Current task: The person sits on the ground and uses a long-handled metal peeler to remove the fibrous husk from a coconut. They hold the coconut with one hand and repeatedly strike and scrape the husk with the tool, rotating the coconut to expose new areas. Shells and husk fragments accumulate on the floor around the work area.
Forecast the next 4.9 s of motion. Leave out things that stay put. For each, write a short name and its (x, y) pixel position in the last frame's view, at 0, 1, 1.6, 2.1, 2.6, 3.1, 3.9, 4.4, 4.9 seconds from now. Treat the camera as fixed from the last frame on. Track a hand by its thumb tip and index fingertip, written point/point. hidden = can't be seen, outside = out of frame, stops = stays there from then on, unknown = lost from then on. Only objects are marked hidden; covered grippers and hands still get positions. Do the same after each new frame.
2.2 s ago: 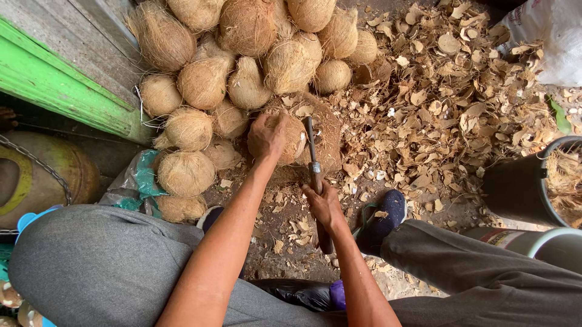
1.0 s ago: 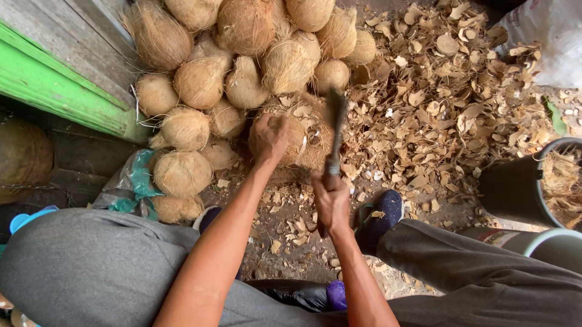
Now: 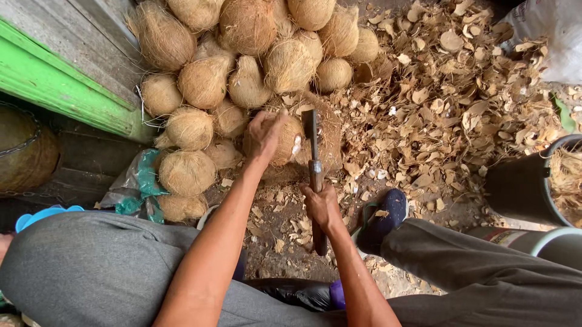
wooden-handled metal cleaver: (316, 172) (330, 158) (311, 174) (321, 168) (344, 153) (334, 163) (320, 167) (350, 159) (319, 165)
left hand: (281, 114)/(275, 126) (279, 112)/(273, 128) (277, 112)/(253, 119) (282, 116)/(265, 113) (277, 118)/(272, 124) (279, 118)/(270, 124) (283, 119)/(265, 105) (289, 113)/(276, 113) (293, 119)/(279, 118)
right hand: (303, 187)/(304, 195) (311, 176)/(312, 189) (302, 190)/(303, 200) (307, 181)/(310, 195) (319, 175)/(315, 183) (313, 174)/(317, 190) (309, 176)/(311, 183) (324, 170)/(324, 184) (311, 176)/(313, 187)

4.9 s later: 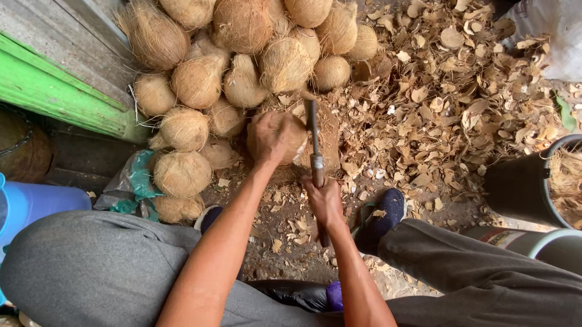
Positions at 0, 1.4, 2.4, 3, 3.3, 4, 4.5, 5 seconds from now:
partly shelled coconut: (279, 138) (274, 138) (277, 138) (272, 141) (267, 139) (274, 138) stops
wooden-handled metal cleaver: (317, 166) (344, 157) (322, 166) (313, 176) (313, 176) (327, 161) (345, 155) (314, 168)
left hand: (291, 120)/(278, 119) (277, 112)/(272, 117) (284, 108)/(275, 112) (275, 113)/(273, 119) (268, 114)/(261, 113) (280, 111)/(275, 118) (285, 117)/(278, 120) (282, 115)/(269, 114)
right hand: (309, 177)/(312, 188) (319, 172)/(322, 191) (307, 176)/(308, 190) (302, 187)/(307, 196) (298, 190)/(304, 197) (310, 175)/(313, 191) (313, 170)/(314, 188) (301, 183)/(303, 197)

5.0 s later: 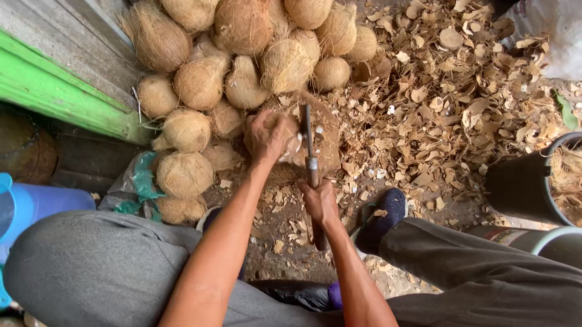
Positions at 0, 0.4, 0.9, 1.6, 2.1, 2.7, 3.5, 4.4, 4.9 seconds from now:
wooden-handled metal cleaver: (313, 169) (319, 168) (309, 174) (330, 170) (324, 165) (340, 154) (307, 173) (316, 170) (338, 153)
left hand: (282, 115)/(269, 115) (278, 119)/(271, 118) (273, 122)/(267, 115) (286, 126)/(277, 116) (291, 125)/(278, 119) (290, 127)/(279, 119) (265, 124)/(254, 118) (277, 110)/(270, 113) (278, 118)/(273, 122)
right hand: (300, 184)/(302, 197) (304, 188)/(310, 198) (296, 187)/(307, 201) (309, 177)/(310, 191) (307, 182)/(307, 191) (316, 173)/(319, 187) (297, 192)/(303, 195) (299, 179)/(303, 193) (309, 174)/(308, 188)

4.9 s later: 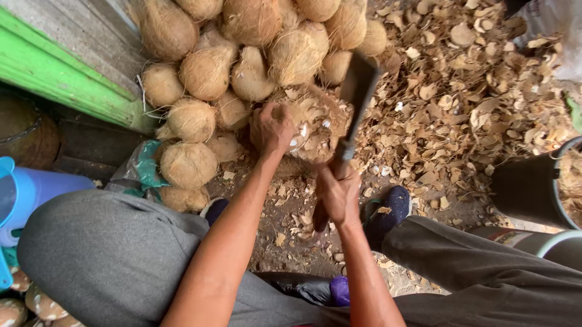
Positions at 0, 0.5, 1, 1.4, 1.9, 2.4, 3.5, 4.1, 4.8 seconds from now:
partly shelled coconut: (278, 127) (284, 130) (279, 135) (280, 133) (283, 131) (285, 135) (273, 139) stops
wooden-handled metal cleaver: (345, 148) (321, 163) (325, 164) (329, 162) (351, 158) (325, 166) (320, 171) (339, 167) (328, 165)
right hand: (315, 168)/(314, 183) (315, 173)/(317, 187) (314, 174)/(316, 187) (315, 175)/(313, 184) (315, 174)/(314, 186) (308, 175)/(309, 188) (307, 183)/(312, 192) (309, 174)/(312, 189) (312, 181)/(316, 195)

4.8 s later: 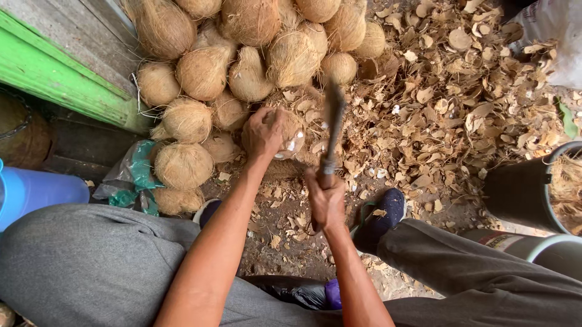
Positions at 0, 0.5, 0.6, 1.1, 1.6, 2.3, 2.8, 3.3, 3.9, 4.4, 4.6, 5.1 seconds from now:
partly shelled coconut: (276, 134) (277, 128) (278, 137) (274, 134) (275, 135) (259, 126) (277, 133) (272, 128) (276, 131) stops
wooden-handled metal cleaver: (327, 162) (319, 162) (333, 161) (339, 159) (314, 168) (313, 166) (332, 162) (314, 166) (331, 155) (320, 163) (341, 152) (309, 169)
left hand: (280, 107)/(274, 117) (286, 106)/(277, 114) (284, 112)/(275, 112) (279, 109)/(275, 114) (283, 110)/(275, 111) (257, 111)/(255, 116) (286, 111)/(277, 113) (277, 107)/(273, 112) (282, 112)/(272, 116) (285, 112)/(276, 113) (283, 113)/(277, 115) (263, 108)/(265, 104)
right hand: (311, 177)/(316, 192) (306, 176)/(311, 191) (314, 172)/(314, 183) (310, 173)/(311, 188) (299, 182)/(303, 193) (301, 183)/(307, 196) (310, 173)/(312, 186) (300, 178)/(304, 193) (307, 174)/(313, 191) (305, 177)/(309, 187) (314, 168)/(312, 180) (294, 179)/(297, 189)

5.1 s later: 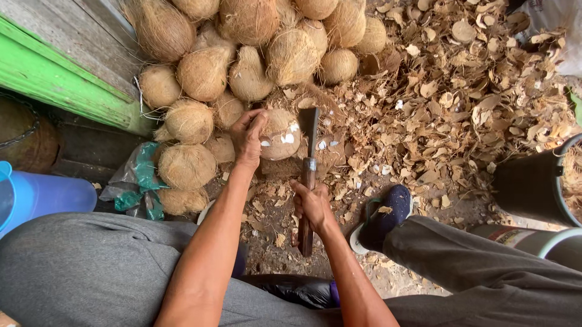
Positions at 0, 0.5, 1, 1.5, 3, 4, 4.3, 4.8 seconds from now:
wooden-handled metal cleaver: (309, 171) (323, 162) (329, 155) (317, 167) (336, 167) (314, 171) (338, 155) (326, 166)
left hand: (263, 111)/(264, 108) (270, 115)/(261, 116) (256, 122)/(257, 124) (264, 115)/(260, 117) (285, 107)/(277, 119) (285, 117)/(277, 119) (266, 109)/(267, 119) (268, 109)/(269, 122)
right hand: (294, 181)/(298, 191) (305, 176)/(311, 191) (309, 172)/(313, 186) (302, 178)/(306, 188) (312, 175)/(316, 191) (299, 188)/(303, 200) (314, 173)/(312, 183) (304, 175)/(309, 187)

